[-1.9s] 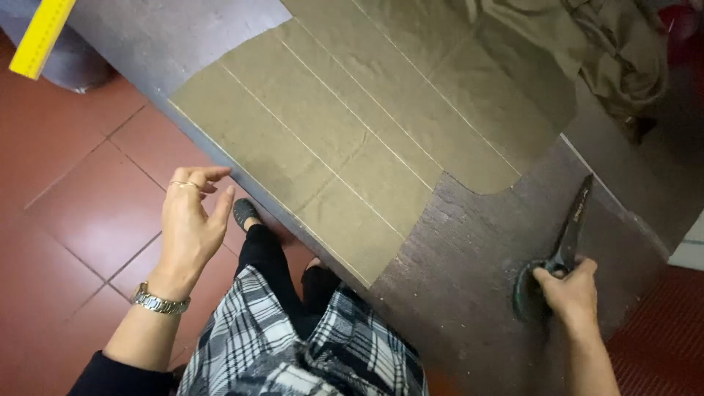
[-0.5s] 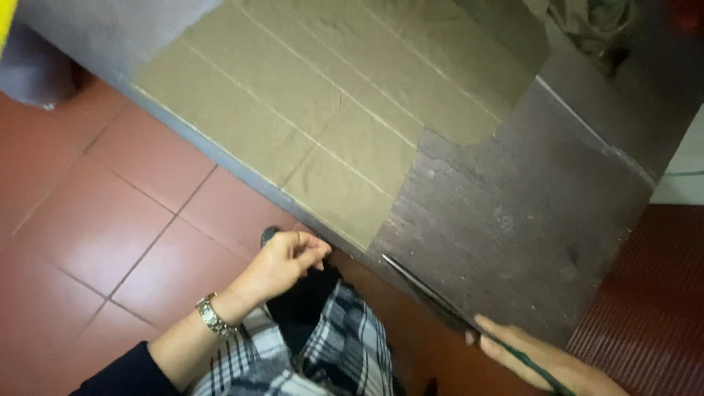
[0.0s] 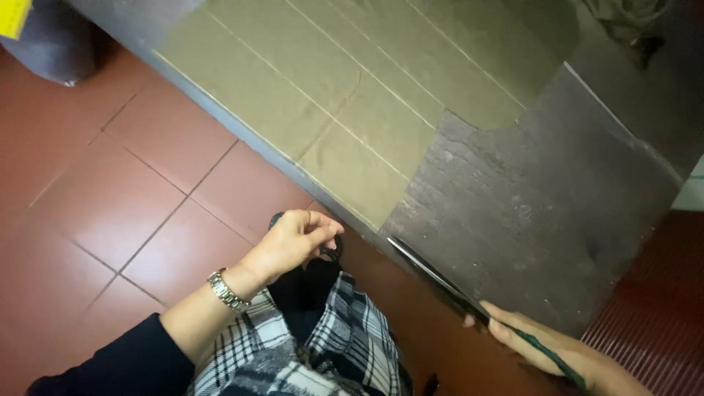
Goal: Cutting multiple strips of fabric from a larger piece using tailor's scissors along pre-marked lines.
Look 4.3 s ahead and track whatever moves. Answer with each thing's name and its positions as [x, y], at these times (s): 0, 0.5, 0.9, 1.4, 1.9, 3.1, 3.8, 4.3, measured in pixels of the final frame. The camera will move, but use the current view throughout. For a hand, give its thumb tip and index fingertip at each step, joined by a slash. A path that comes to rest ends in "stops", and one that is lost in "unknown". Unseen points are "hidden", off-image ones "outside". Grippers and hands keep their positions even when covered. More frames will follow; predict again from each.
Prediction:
green-handled tailor's scissors: [471, 308] [467, 307] [455, 296] [444, 284] [441, 280] [441, 279] [423, 261] [418, 259]
left hand: [337, 226]/[341, 235] [350, 236]/[360, 241] [356, 231]/[365, 238] [373, 225]/[375, 238] [370, 231]/[372, 238] [370, 232]/[372, 238] [372, 234]/[373, 240] [371, 237]/[373, 241]
right hand: [487, 317]/[458, 320] [489, 316]/[460, 334] [471, 303]/[452, 324] [456, 294]/[443, 313] [453, 290]/[439, 311] [445, 295]/[428, 291] [425, 271]/[404, 280] [417, 271]/[395, 264]

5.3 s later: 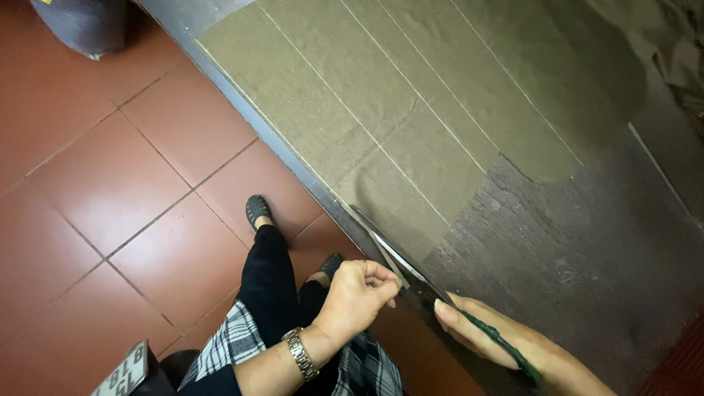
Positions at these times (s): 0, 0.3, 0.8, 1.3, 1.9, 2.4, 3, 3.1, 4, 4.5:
green-handled tailor's scissors: [436, 295] [435, 294] [432, 292] [418, 273] [410, 262] [429, 280] [428, 280] [427, 281] [396, 258] [398, 258]
thin olive fabric offcut strip: [393, 267] [392, 267] [392, 266] [388, 261] [378, 258] [362, 238] [321, 194] [321, 194] [332, 198] [334, 199]
left hand: [398, 284]/[400, 289] [398, 284]/[401, 289] [398, 289]/[402, 291] [396, 291]/[400, 293] [396, 296]/[400, 297] [362, 256]/[362, 270] [270, 132]/[264, 113] [287, 151]/[278, 134] [331, 209]/[326, 214] [332, 210]/[329, 215]
right hand: [432, 304]/[453, 330] [431, 306]/[455, 330] [456, 341]/[431, 298] [417, 288]/[425, 311] [406, 266]/[427, 298] [440, 295]/[435, 286] [437, 295]/[435, 291] [433, 291]/[434, 297] [375, 265]/[390, 296] [413, 296]/[391, 260]

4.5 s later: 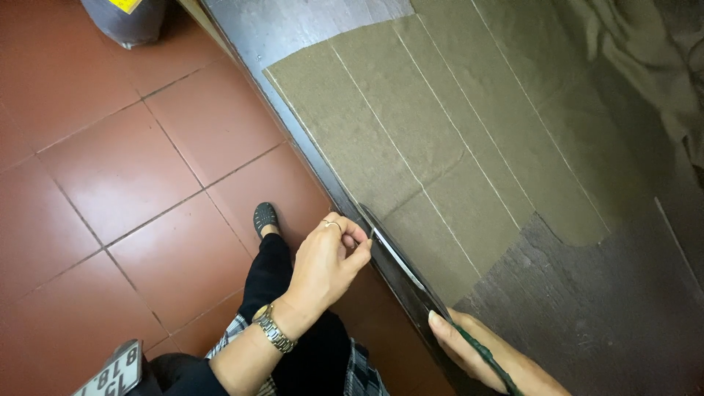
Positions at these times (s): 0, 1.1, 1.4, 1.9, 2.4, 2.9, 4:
green-handled tailor's scissors: [435, 306] [420, 278] [422, 281] [406, 262] [395, 246] [387, 237] [369, 209]
thin olive fabric offcut strip: [371, 234] [364, 227] [362, 226] [360, 226] [355, 221] [350, 218] [348, 214]
left hand: [367, 244]/[363, 249] [367, 248]/[363, 253] [368, 253]/[366, 257] [368, 257]/[363, 259] [367, 258]/[362, 259] stops
right hand: [451, 349]/[424, 305] [412, 283]/[440, 311] [408, 279]/[432, 311] [402, 264]/[426, 296] [391, 247]/[409, 286] [382, 240]/[411, 278] [362, 208]/[384, 254]

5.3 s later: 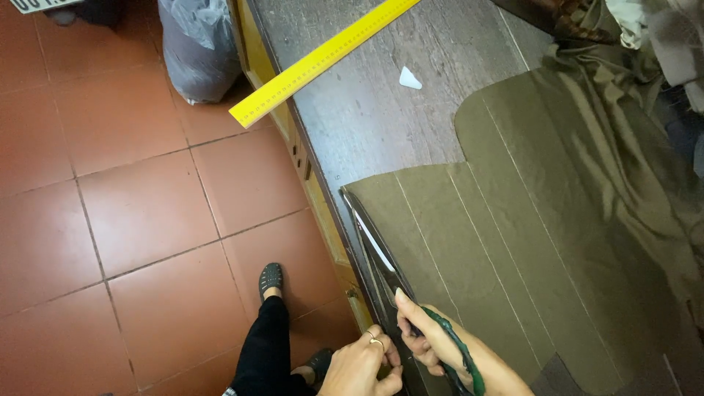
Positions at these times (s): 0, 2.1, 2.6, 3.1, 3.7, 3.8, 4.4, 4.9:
green-handled tailor's scissors: [400, 291] outside outside outside outside outside outside outside
thin olive fabric offcut strip: [383, 297] outside outside stops
right hand: [394, 288]/[410, 334] outside outside outside outside outside outside outside

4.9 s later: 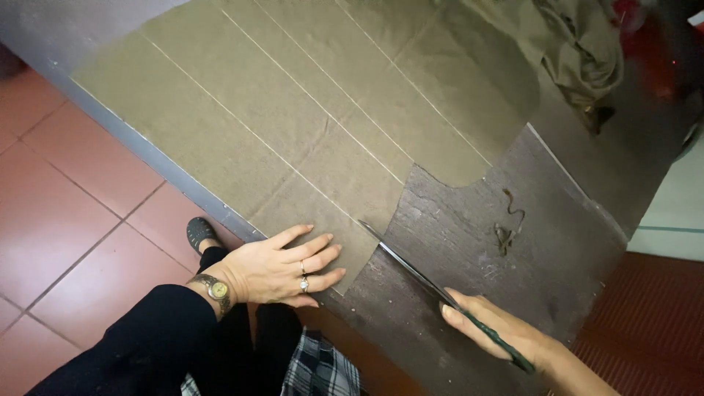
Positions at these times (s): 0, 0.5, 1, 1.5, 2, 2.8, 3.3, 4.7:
green-handled tailor's scissors: [444, 297] [446, 293] [449, 292] [450, 288] [452, 291] [428, 281] [416, 273] [394, 252]
right hand: [442, 308]/[429, 320] [445, 307]/[439, 317] [449, 306]/[427, 299] [446, 301]/[440, 317] [450, 304]/[464, 323] [424, 294]/[444, 312] [414, 281]/[404, 287] [385, 263]/[411, 279]

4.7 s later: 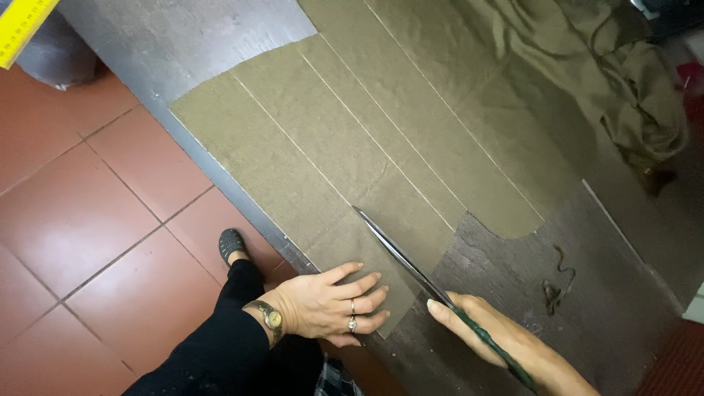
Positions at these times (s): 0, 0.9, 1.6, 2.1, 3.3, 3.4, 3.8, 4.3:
green-handled tailor's scissors: [438, 296] [415, 276] [400, 258] [396, 258] [366, 227] [365, 226] [365, 225] [347, 203]
left hand: [361, 342]/[386, 315] [360, 349]/[385, 320] [294, 226]/[234, 130] [296, 230]/[238, 134] [299, 235]/[236, 138] [299, 234]/[235, 139] [300, 235]/[236, 137] [276, 204]/[210, 107]
right hand: [428, 306]/[454, 326] [403, 286]/[438, 305] [390, 266]/[422, 289] [392, 293]/[395, 270] [353, 234]/[390, 258] [353, 233]/[384, 259] [352, 227]/[371, 255] [332, 205]/[371, 231]

